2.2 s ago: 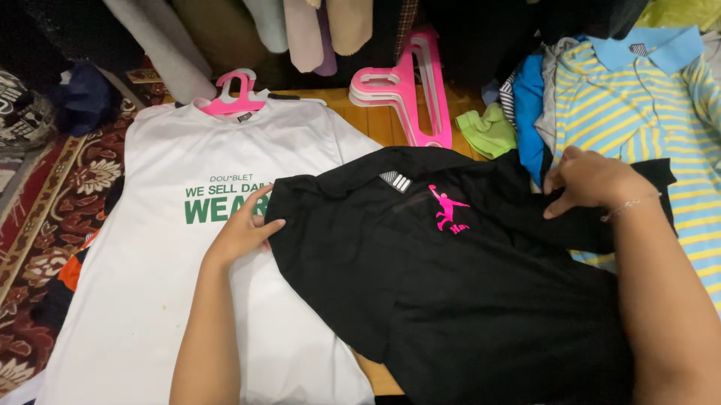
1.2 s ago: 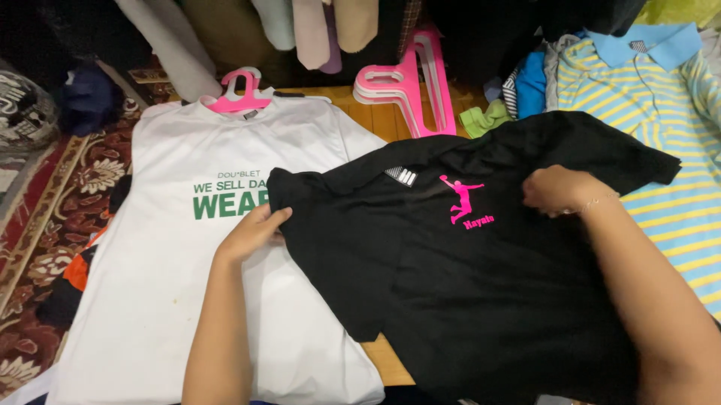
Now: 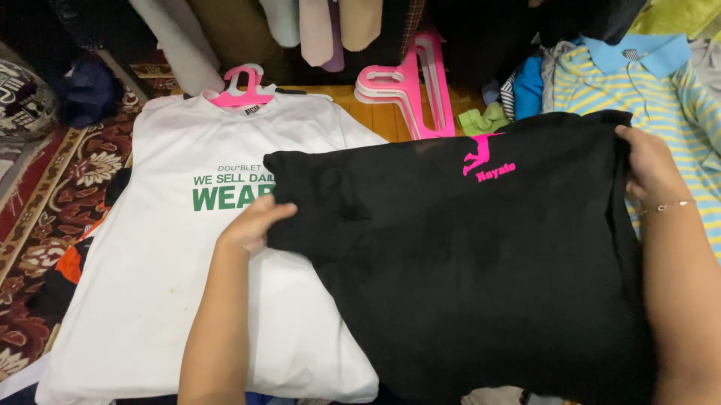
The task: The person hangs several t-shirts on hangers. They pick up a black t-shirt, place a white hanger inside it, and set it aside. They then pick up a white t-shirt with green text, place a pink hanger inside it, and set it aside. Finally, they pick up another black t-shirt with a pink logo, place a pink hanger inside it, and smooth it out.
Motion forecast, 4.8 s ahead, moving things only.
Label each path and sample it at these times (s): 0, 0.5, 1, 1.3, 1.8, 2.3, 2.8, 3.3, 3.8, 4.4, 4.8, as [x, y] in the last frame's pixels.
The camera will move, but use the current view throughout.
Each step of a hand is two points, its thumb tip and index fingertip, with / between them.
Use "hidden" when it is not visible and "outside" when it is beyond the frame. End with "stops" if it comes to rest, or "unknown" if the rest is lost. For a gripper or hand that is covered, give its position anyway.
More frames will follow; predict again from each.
black t-shirt with pink logo: [473, 242] [473, 243] [471, 245] [469, 243] [470, 224] [455, 220] [451, 225] [447, 221] [446, 226] [426, 172] [409, 230]
left hand: [295, 209]/[294, 206] [295, 232]/[298, 203] [307, 239]/[297, 181] [306, 201]/[304, 184] [216, 104]/[230, 94] [265, 165]/[270, 146] [296, 130]/[286, 152] [273, 144]/[284, 116] [262, 156]/[264, 147] [160, 104]/[153, 103] [173, 240]/[177, 239]
right hand: [615, 125]/[619, 137] [611, 129]/[623, 141] [605, 130]/[608, 138] [587, 141]/[587, 143] [684, 64]/[663, 65] [609, 117]/[634, 127] [607, 123]/[626, 136] [606, 133]/[600, 131] [615, 113]/[627, 130] outside/[717, 102] [600, 209]/[591, 209]

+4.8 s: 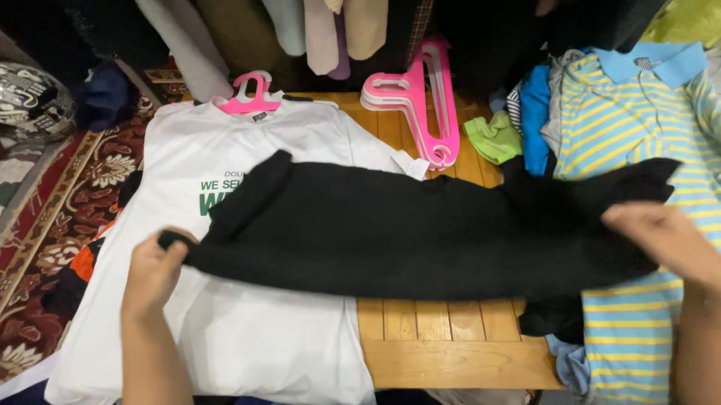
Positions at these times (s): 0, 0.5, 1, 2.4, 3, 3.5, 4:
black t-shirt with pink logo: [417, 236] [397, 268] [383, 268] [389, 248] stops
pink plastic hanger: [425, 96] [425, 96] [425, 96] [374, 112] [399, 146] [394, 158] [415, 152]
left hand: [185, 241]/[189, 240] [294, 228]/[284, 218] [382, 170]/[377, 153] [322, 160]/[334, 143] [324, 174]/[345, 163] [317, 178]/[342, 168] [325, 144]/[346, 158]
right hand: [614, 218]/[605, 218] [498, 285]/[510, 277] [433, 153]/[445, 122] [427, 160]/[425, 148] [413, 198]/[422, 137] [409, 207]/[411, 137] [419, 199]/[424, 128]

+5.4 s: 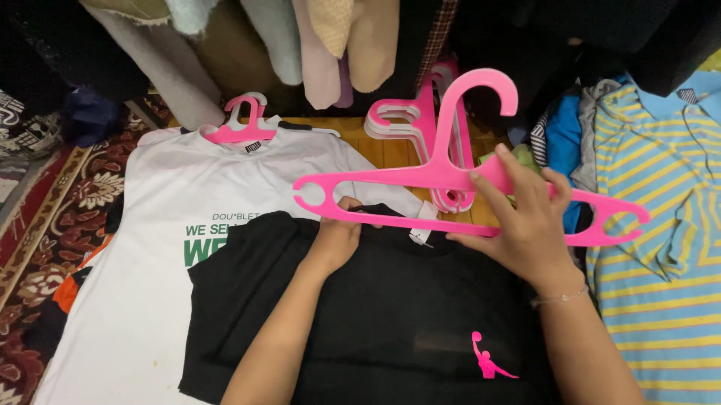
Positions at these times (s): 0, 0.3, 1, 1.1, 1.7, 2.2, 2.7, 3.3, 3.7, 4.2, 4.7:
pink plastic hanger: [462, 189] [521, 187] [516, 208] [515, 208] [501, 200] [477, 206] [477, 204] [438, 218] [408, 232] [410, 223] [409, 216]
left hand: [362, 217]/[372, 207] [352, 232]/[384, 226] [349, 234]/[369, 226] [361, 234]/[377, 224] [365, 217]/[369, 224] [365, 216]/[370, 222] [365, 215]/[370, 218] [369, 214]/[371, 219] [378, 218]/[378, 225] [383, 228]/[377, 197] [372, 223]/[351, 218]
right hand: [446, 232]/[472, 174] [516, 241]/[529, 166] [529, 257]/[525, 191] [527, 258]/[522, 193] [512, 250]/[511, 182] [489, 256]/[483, 191] [493, 253]/[489, 182] [447, 271]/[441, 206] [412, 285]/[407, 220] [413, 273]/[414, 207] [408, 267]/[410, 219]

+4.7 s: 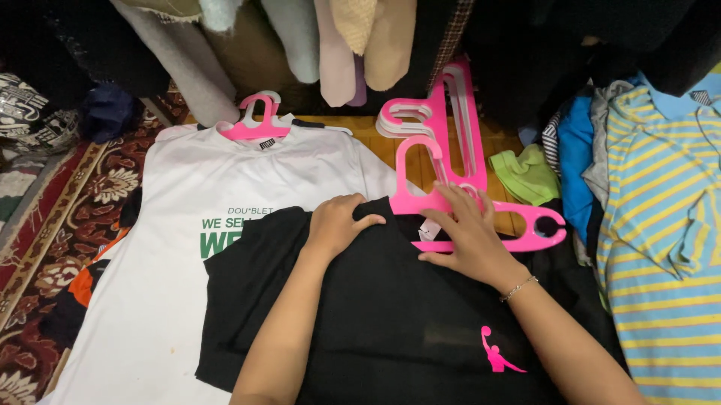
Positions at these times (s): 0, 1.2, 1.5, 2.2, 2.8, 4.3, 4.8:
pink plastic hanger: [421, 211] [421, 213] [420, 213] [417, 213] [414, 210] [408, 200] [398, 193]
left hand: [384, 218]/[364, 213] [386, 214]/[361, 217] [385, 214]/[360, 217] [380, 208]/[357, 217] [374, 202]/[353, 215] [362, 195]/[338, 219] [349, 187]/[322, 214]
right hand: [420, 262]/[423, 215] [408, 255]/[403, 249] [409, 263]/[401, 254] [440, 264]/[441, 260] [462, 267]/[464, 260] [509, 242]/[512, 247] [517, 197]/[528, 184]

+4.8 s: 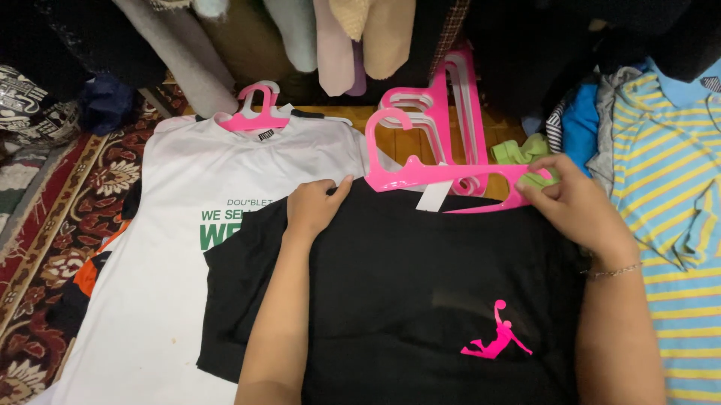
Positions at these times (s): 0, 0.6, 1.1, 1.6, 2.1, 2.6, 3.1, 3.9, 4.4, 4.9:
pink plastic hanger: [399, 185] [402, 186] [403, 193] [405, 202] [409, 212] [418, 223] [420, 226] [433, 204] stops
left hand: [349, 178]/[322, 206] [344, 176]/[323, 206] [351, 181]/[335, 208] [357, 188]/[345, 213] [362, 194]/[338, 219] [374, 201]/[359, 224] [378, 198]/[362, 228] [382, 212]/[369, 184] [396, 253]/[395, 186] [393, 250]/[392, 186]
right hand: [520, 187]/[532, 174] [532, 170]/[548, 209] [530, 187]/[549, 219] [522, 202]/[554, 229] [509, 215]/[534, 241] [467, 209]/[482, 217] [432, 237]/[439, 224] [453, 220]/[453, 194] [453, 218]/[453, 192] [469, 222]/[479, 195]

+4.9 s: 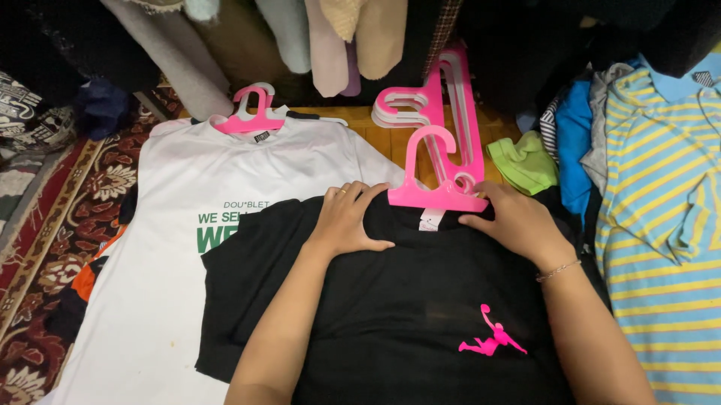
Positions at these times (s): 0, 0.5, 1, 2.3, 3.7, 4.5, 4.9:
right hand: [463, 218]/[473, 192] [466, 216]/[474, 202] [446, 218]/[459, 184] [457, 218]/[462, 198] [452, 249]/[466, 205] [454, 251]/[467, 205] [455, 257]/[467, 205]

